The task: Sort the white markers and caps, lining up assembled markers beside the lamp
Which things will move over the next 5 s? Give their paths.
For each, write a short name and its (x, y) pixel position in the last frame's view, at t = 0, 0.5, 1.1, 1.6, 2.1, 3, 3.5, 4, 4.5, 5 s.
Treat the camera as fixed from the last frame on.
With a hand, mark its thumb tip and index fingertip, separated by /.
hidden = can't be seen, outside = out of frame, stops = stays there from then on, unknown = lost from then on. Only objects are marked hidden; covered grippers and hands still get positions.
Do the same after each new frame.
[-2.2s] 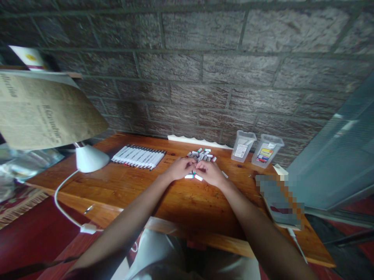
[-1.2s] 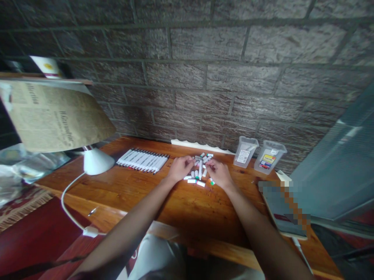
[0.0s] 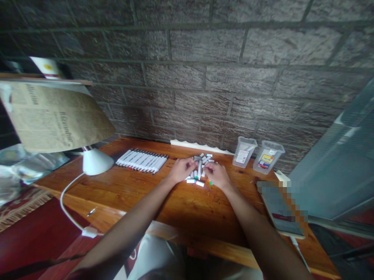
right hand: (204, 168)/(203, 170) (206, 167)/(205, 170) (208, 165)/(206, 168) (206, 167)/(204, 170) (202, 170)/(201, 173) (208, 167)/(207, 170) (210, 162)/(208, 163) (210, 161)/(208, 164) (206, 165)/(204, 169) (203, 167)/(202, 171)

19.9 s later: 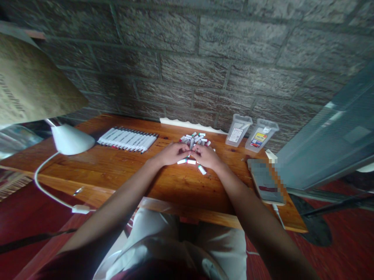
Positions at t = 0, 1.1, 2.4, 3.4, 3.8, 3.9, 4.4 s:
left hand: (191, 153)/(189, 156) (192, 154)/(190, 155) (193, 155)/(190, 156) (193, 156)/(191, 155) (193, 157)/(192, 156) (193, 157)/(191, 157) (187, 139)/(183, 145)

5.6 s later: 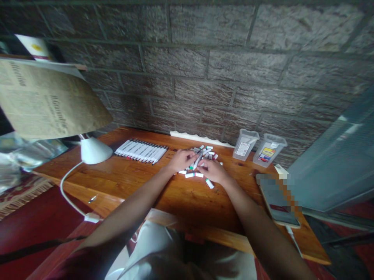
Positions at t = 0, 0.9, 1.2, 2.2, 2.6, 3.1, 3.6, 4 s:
white marker: (198, 160) (197, 162) (198, 162) (198, 152) (204, 153) (206, 150) (208, 150) (212, 153)
left hand: (198, 157)/(194, 163) (197, 160)/(194, 162) (199, 163)/(197, 164) (197, 155)/(197, 152) (201, 158)/(201, 155) (201, 158)/(202, 155) (202, 158)/(203, 158) (202, 157)/(202, 160)
right hand: (198, 168)/(198, 168) (204, 164)/(201, 164) (203, 164)/(201, 164) (207, 150)/(204, 154) (206, 150)/(204, 151) (209, 148)/(205, 150) (212, 147)/(209, 149) (215, 145)/(214, 152)

